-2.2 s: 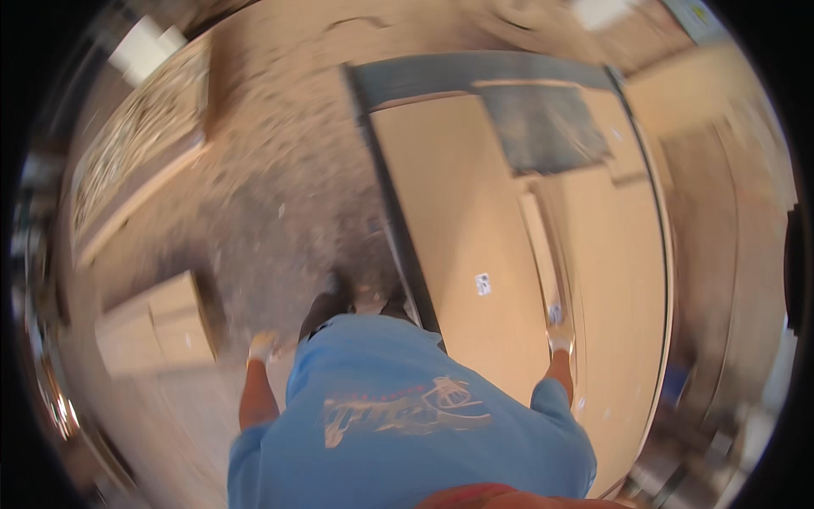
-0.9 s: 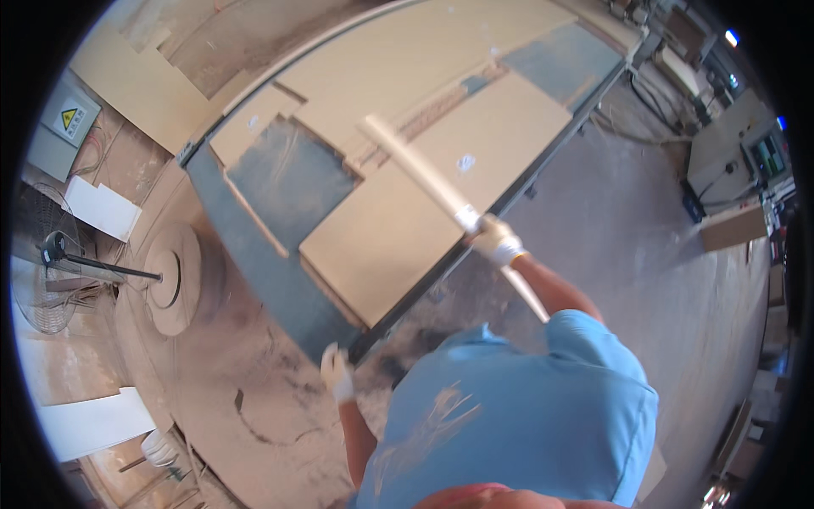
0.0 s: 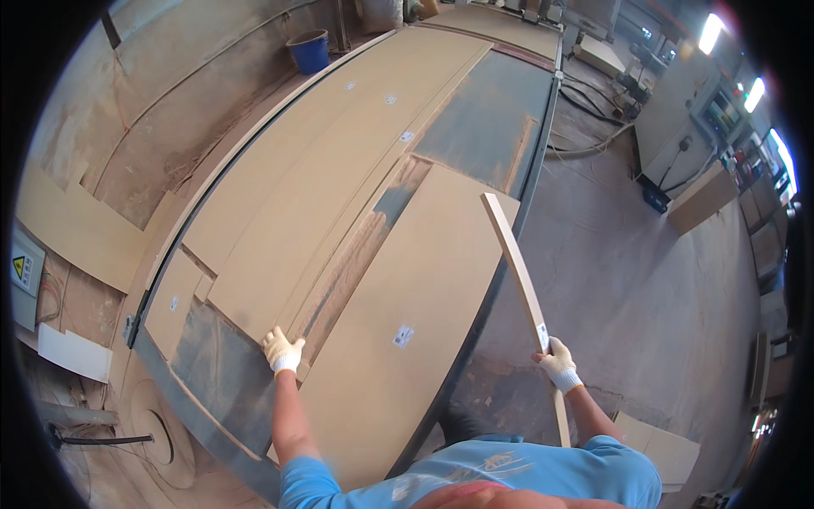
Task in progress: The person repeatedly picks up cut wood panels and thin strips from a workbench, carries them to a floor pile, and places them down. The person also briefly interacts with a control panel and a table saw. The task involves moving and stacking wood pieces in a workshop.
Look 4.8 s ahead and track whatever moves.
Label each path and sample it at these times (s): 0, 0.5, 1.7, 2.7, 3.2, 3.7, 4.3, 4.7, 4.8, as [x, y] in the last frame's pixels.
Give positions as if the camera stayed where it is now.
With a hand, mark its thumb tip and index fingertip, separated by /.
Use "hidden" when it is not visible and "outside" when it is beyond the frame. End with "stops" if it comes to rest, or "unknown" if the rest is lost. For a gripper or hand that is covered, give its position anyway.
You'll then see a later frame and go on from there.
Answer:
short labeled wood strip: [537, 318] [483, 308] [472, 253] [265, 445] outside outside outside outside outside
thin wood offcut strip: [347, 239] [347, 285] [341, 343] hidden outside outside hidden hidden hidden
left hand: [303, 341]/[278, 326] [290, 378]/[272, 368] [304, 395]/[296, 391] outside outside outside outside outside outside
right hand: [536, 353]/[545, 340] [481, 336]/[485, 325] [489, 296]/[486, 285] [288, 442]/[282, 440] outside outside outside outside/[406, 508] outside/[425, 505]

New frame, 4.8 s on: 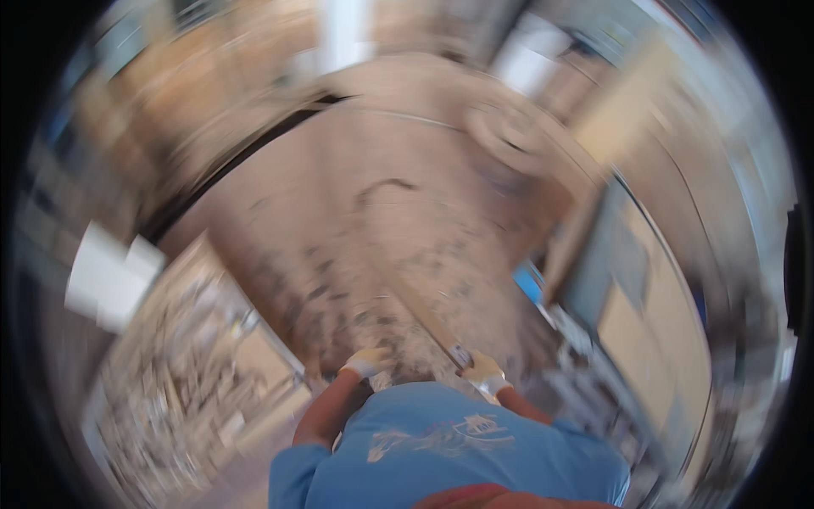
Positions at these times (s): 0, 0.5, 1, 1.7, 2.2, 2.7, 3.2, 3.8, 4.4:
short labeled wood strip: [448, 342] [520, 383] [553, 414] [627, 410] [642, 361] [633, 369] [627, 343] [621, 388] [518, 491]
long labeled wood strip: [684, 315] [684, 315] [684, 315] [690, 317] [692, 325] [692, 336] [694, 338] [679, 409] outside
left hand: [392, 361]/[386, 356] [449, 310]/[445, 306] [560, 275]/[563, 266] [560, 264]/[562, 246] [544, 250]/[542, 249] [571, 307]/[581, 294] [555, 292]/[564, 275] [549, 291]/[564, 280] [546, 362]/[554, 359]
right hand: [463, 371]/[472, 354] [499, 406]/[512, 408] [531, 420]/[535, 432] [616, 408]/[614, 416] [644, 355]/[640, 357] [646, 365]/[641, 367] [637, 339]/[631, 341] [634, 396]/[626, 395] outside/[505, 502]

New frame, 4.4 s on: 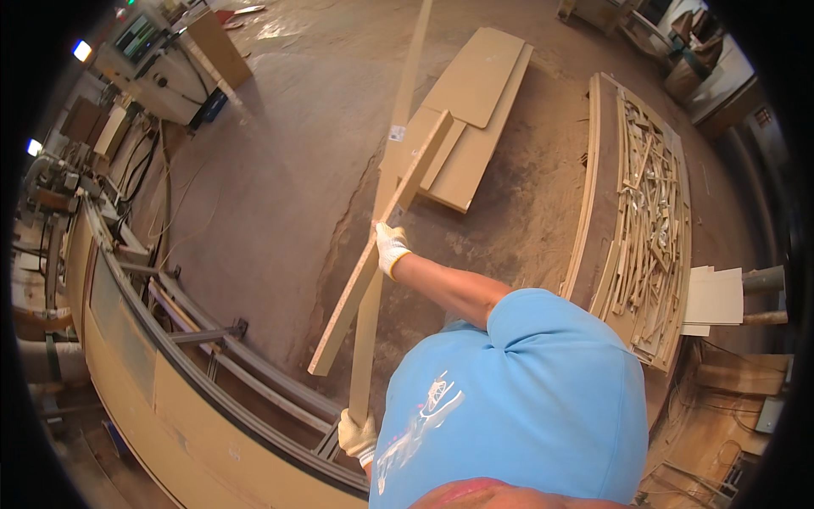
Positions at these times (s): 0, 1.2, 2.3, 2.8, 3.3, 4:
short labeled wood strip: [375, 248] [511, 186] [515, 194] [478, 174] [470, 180] [469, 179]
long labeled wood strip: [393, 153] [497, 123] [491, 127] stops
left hand: [369, 412]/[355, 415] [467, 300]/[454, 296] [485, 252]/[474, 253] [473, 261]/[461, 249] [454, 266]/[440, 251] [441, 281]/[430, 299]
right hand: [372, 222]/[384, 232] [514, 183]/[517, 194] [520, 207]/[532, 216] [491, 217]/[496, 218] [508, 247]/[508, 241] [484, 193]/[471, 190]

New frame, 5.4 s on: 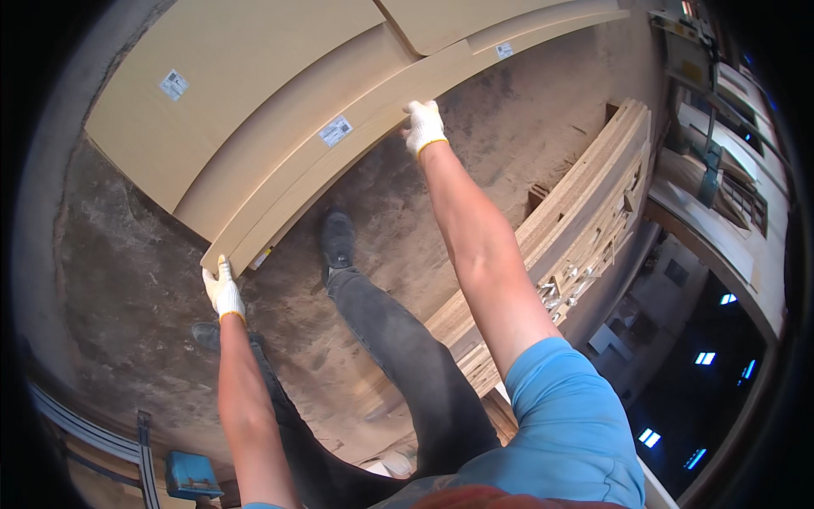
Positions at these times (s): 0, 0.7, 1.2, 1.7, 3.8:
short labeled wood strip: [331, 134] [340, 119] [545, 75] stops
long labeled wood strip: [481, 61] [482, 58] [538, 28] stops
left hand: [220, 255]/[213, 255] [214, 241]/[213, 239] [165, 325]/[158, 317] [209, 288]/[202, 301] [559, 1]/[553, 1]
right hand: [403, 104]/[416, 99] [400, 105]/[414, 91] [345, 324]/[342, 329] [474, 217]/[466, 209] [655, 63]/[650, 64]

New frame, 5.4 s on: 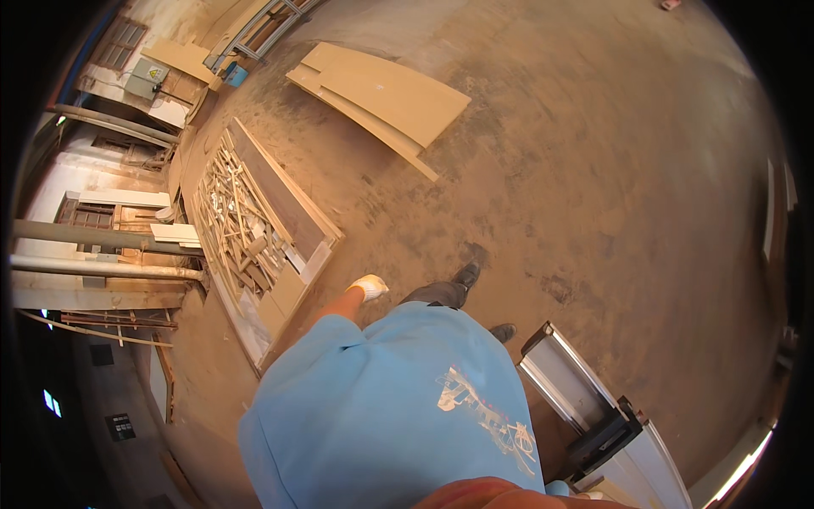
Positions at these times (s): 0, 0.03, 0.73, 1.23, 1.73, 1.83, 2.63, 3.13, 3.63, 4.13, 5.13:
long labeled wood strip: [362, 120] [362, 120] [362, 120] [362, 120] [362, 120] [362, 120] [362, 120] [362, 120] [362, 120] [354, 126] [342, 111]
short labeled wood strip: hidden hidden [647, 497] [658, 501] [709, 226] [601, 81] [387, 112] [400, 140] [392, 129] stops
left hand: [386, 286]/[383, 289] [387, 286]/[385, 288] [398, 244]/[393, 250] [438, 263]/[435, 263] [420, 269]/[421, 275] [399, 277]/[400, 282] [359, 250]/[362, 255] [369, 170]/[370, 177] [370, 133]/[373, 144] [374, 140]/[365, 150] [345, 199]/[342, 202]
right hand: [610, 477]/[600, 486] [611, 476]/[601, 485] [601, 478]/[598, 490] [646, 481]/[650, 480] [663, 263]/[676, 258] [606, 214]/[617, 208] [448, 174]/[455, 167] [459, 231]/[472, 230] [491, 247]/[490, 261] [526, 267]/[531, 285] [448, 268]/[448, 270]

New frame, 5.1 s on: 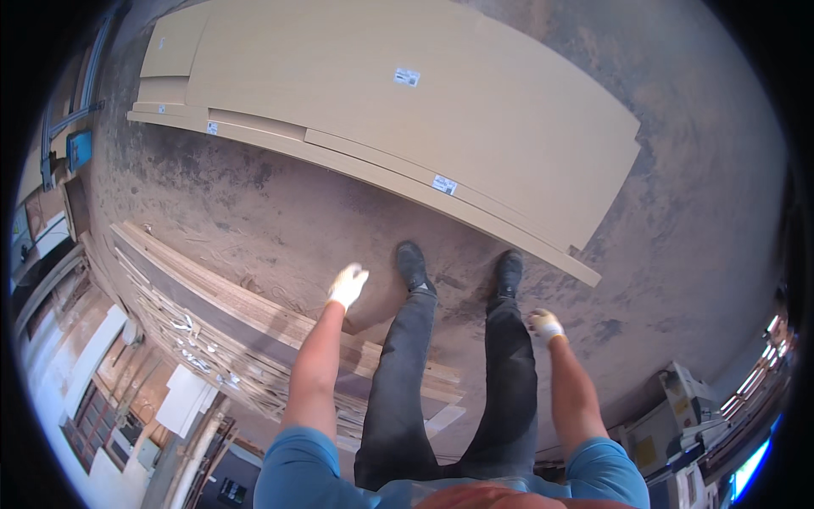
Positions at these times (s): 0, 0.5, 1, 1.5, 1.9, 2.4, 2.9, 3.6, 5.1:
left hand: [369, 271]/[360, 267] [407, 357]/[410, 360] [331, 331]/[338, 331] [222, 261]/[228, 240] [173, 245]/[181, 236] [143, 214]/[150, 207] [124, 164]/[131, 156] [109, 155]/[114, 149] [101, 115]/[98, 121]
right hand: [534, 318]/[531, 315] [558, 282]/[555, 273] [455, 223]/[456, 215] [232, 175]/[249, 168] [192, 168]/[208, 166] [151, 153]/[163, 150] [149, 94]/[161, 87] [118, 106]/[127, 102] [130, 30]/[137, 27]

